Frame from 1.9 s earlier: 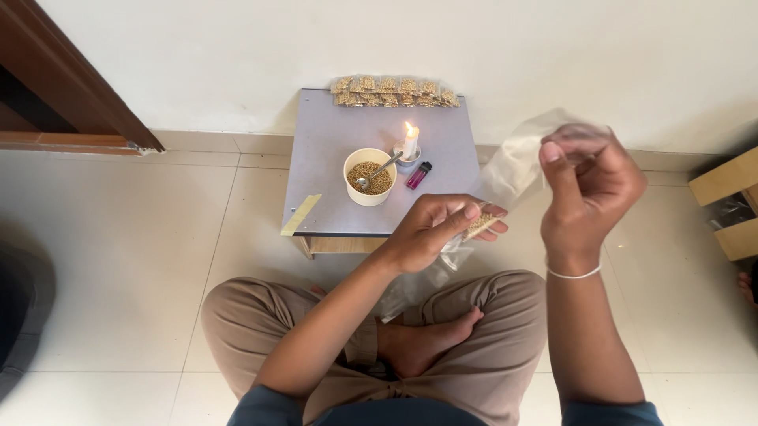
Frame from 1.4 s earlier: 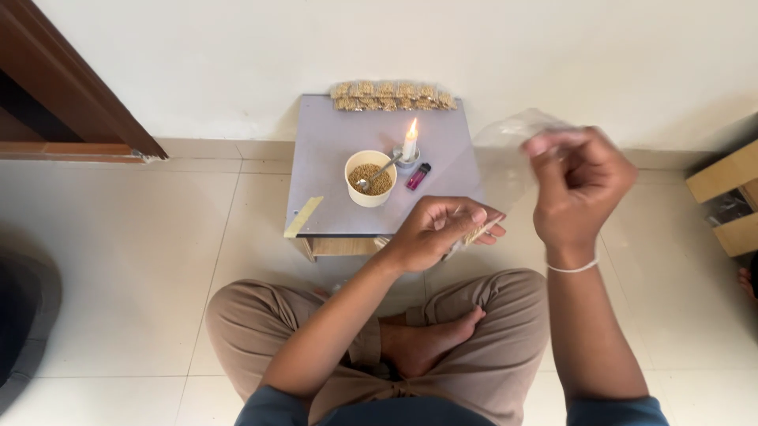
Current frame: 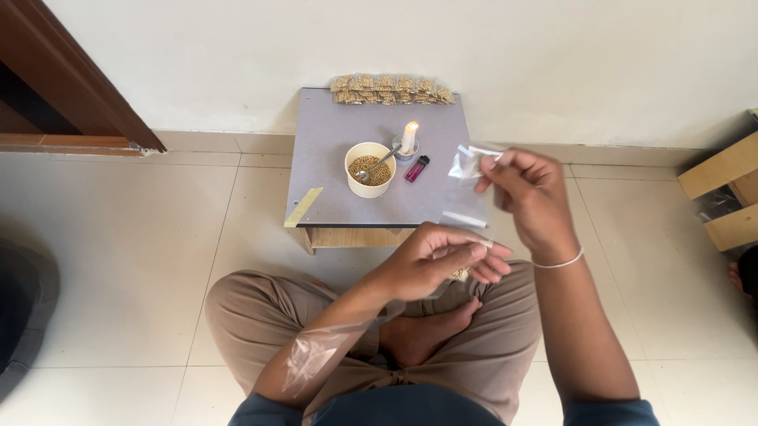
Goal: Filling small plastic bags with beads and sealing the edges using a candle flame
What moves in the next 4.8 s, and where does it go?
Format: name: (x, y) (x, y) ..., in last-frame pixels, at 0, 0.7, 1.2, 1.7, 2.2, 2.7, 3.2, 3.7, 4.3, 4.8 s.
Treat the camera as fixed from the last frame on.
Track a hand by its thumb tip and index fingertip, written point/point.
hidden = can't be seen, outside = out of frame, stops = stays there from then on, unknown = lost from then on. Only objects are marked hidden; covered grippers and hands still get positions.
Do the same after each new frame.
long clear plastic bag with beads: (464, 237) (448, 270) (434, 247) (439, 232) (440, 230) (434, 243) (422, 252) (419, 231) (423, 223) (421, 218)
left hand: (482, 254)/(508, 256) (465, 247)/(496, 236) (444, 222)/(470, 213) (436, 223)/(448, 209) (435, 222)/(438, 214) (425, 233)/(424, 226) (413, 240)/(407, 228) (414, 221)/(415, 207) (421, 217)/(421, 201) (417, 213)/(421, 199)
right hand: (484, 159)/(485, 171) (412, 276)/(411, 301) (448, 272)/(449, 234) (452, 227)/(447, 223) (449, 216)/(451, 213) (447, 239)/(461, 216) (427, 247)/(435, 223) (425, 227)/(431, 205) (429, 221)/(435, 199) (429, 218)/(427, 208)

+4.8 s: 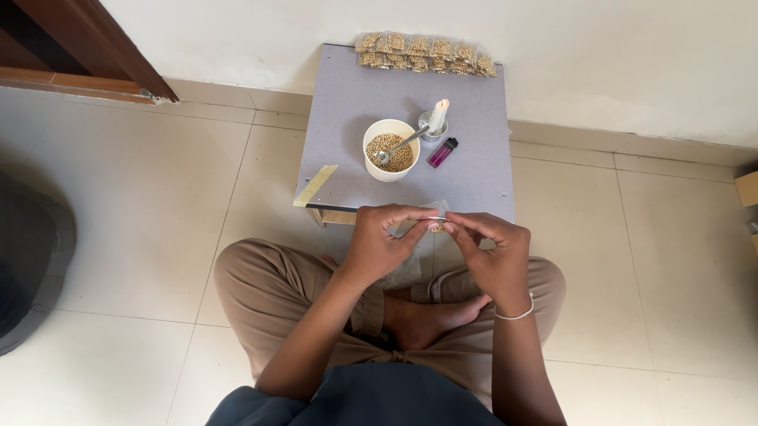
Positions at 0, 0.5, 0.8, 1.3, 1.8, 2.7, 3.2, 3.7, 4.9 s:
long clear plastic bag with beads: (437, 225) (439, 229) (439, 229) (438, 230) (441, 237) (434, 211) (439, 194) (443, 173) (438, 180)
left hand: (434, 221)/(440, 207) (430, 229)/(433, 210) (429, 222)/(436, 210) (427, 223)/(431, 221) (437, 225)/(439, 219) (434, 196)/(437, 189) (436, 182)/(437, 176) (428, 173)/(420, 171) (442, 167)/(440, 157)
right hand: (446, 224)/(446, 213) (447, 225)/(452, 209) (448, 224)/(450, 213) (453, 226)/(452, 222) (451, 232)/(452, 221) (441, 200)/(441, 195) (444, 184)/(443, 181) (458, 165)/(455, 165) (441, 170)/(440, 170)

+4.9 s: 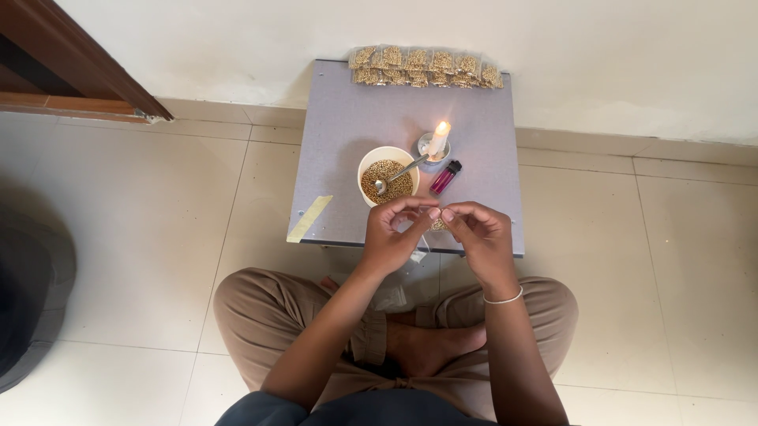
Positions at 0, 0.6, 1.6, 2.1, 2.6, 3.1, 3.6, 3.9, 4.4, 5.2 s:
long clear plastic bag with beads: (437, 225) (437, 224) (435, 222) (439, 228) (435, 231) (432, 225) (434, 219) (434, 212) (432, 178) (403, 181)
white cup of beads with spoon: (388, 178) (388, 178) (388, 178) (388, 178) (388, 178) (388, 178) (388, 178) (388, 178) (379, 167) (365, 166)
left hand: (442, 212)/(439, 200) (433, 211)/(434, 208) (429, 215)/(430, 210) (438, 221)/(437, 212) (434, 220)/(434, 213) (423, 218)/(423, 214) (423, 214)/(422, 209) (421, 204)/(422, 199) (419, 167)/(424, 166) (393, 175)/(393, 173)
right hand: (441, 212)/(440, 213) (450, 212)/(449, 213) (447, 215)/(447, 214) (440, 219)/(440, 217) (440, 221)/(438, 220) (443, 221)/(443, 218) (449, 218)/(448, 218) (452, 210)/(448, 210) (450, 170)/(446, 170) (414, 174)/(413, 174)

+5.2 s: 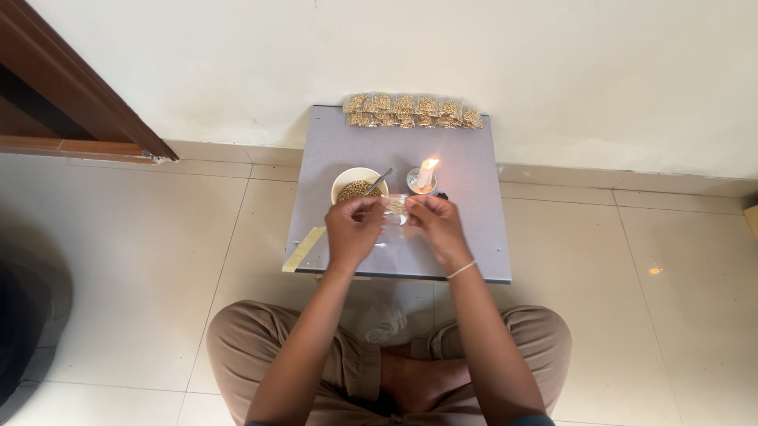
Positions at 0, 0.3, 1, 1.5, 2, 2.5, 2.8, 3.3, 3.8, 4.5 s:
long clear plastic bag with beads: (396, 209) (430, 211) (423, 209) (425, 204) (416, 189) (420, 182) (425, 180) (438, 181) (440, 179) (416, 179)
white cup of beads with spoon: (359, 192) (344, 186) stops
left hand: (386, 203)/(386, 201) (421, 207)/(423, 207) (412, 205)/(413, 200) (413, 195)/(413, 192) (403, 183)/(405, 181) (406, 177)/(407, 177) (413, 176)/(413, 177) (422, 175)/(422, 173) (425, 175)/(426, 174) (404, 175)/(405, 175)
right hand: (406, 203)/(405, 203) (443, 206)/(440, 207) (433, 205)/(433, 202) (441, 201)/(437, 203) (428, 184)/(425, 186) (431, 177)/(429, 178) (437, 175)/(434, 177) (450, 176)/(448, 180) (452, 176)/(449, 180) (429, 176)/(427, 177)

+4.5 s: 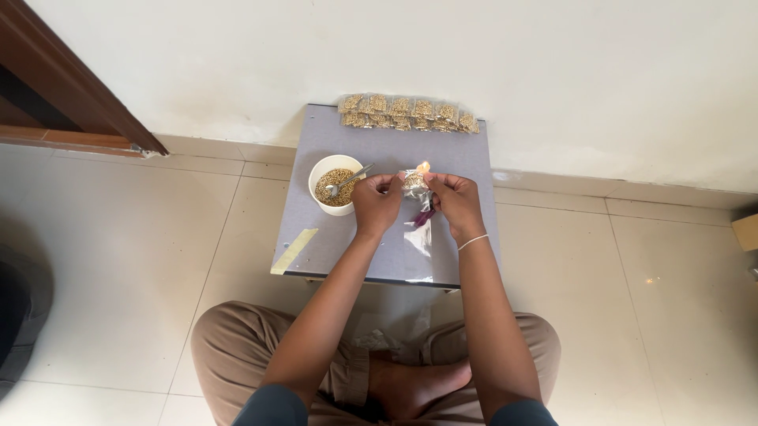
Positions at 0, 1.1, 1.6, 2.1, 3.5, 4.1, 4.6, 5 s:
long clear plastic bag with beads: (413, 182) (418, 182) (430, 182) (412, 181) (447, 341) (446, 372) (439, 383) (433, 379)
left hand: (401, 178)/(402, 177) (404, 175)/(404, 176) (419, 175)/(419, 175) (398, 179)/(399, 179) (433, 344)/(431, 331) (426, 376)/(422, 354) (429, 375)/(432, 364) (419, 375)/(427, 359)
right hand: (427, 179)/(424, 180) (429, 177)/(427, 181) (443, 177)/(441, 179) (423, 179)/(420, 183) (466, 335)/(484, 307) (466, 351)/(487, 325) (446, 368)/(463, 347) (445, 360)/(450, 357)

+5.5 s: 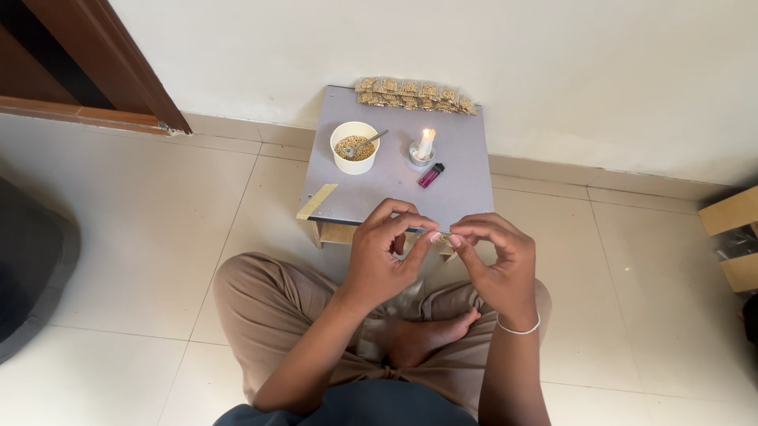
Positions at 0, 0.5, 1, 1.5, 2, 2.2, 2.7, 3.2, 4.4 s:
long clear plastic bag with beads: (444, 241) (442, 228) (441, 210) (435, 185) (427, 158) (425, 153) (422, 150) (426, 148) (437, 146)
left hand: (431, 230)/(435, 222) (435, 223)/(435, 214) (427, 203)/(429, 197) (425, 178)/(425, 173) (418, 151)/(419, 148) (417, 146)/(417, 144) (413, 141)/(413, 141) (417, 138)/(416, 137) (432, 137)/(402, 131)
right hand: (450, 236)/(451, 229) (449, 222)/(448, 218) (452, 204)/(451, 204) (444, 179)/(444, 180) (437, 149)/(436, 149) (434, 145)/(434, 145) (427, 140)/(432, 140) (435, 140)/(454, 138) (449, 139)/(471, 141)

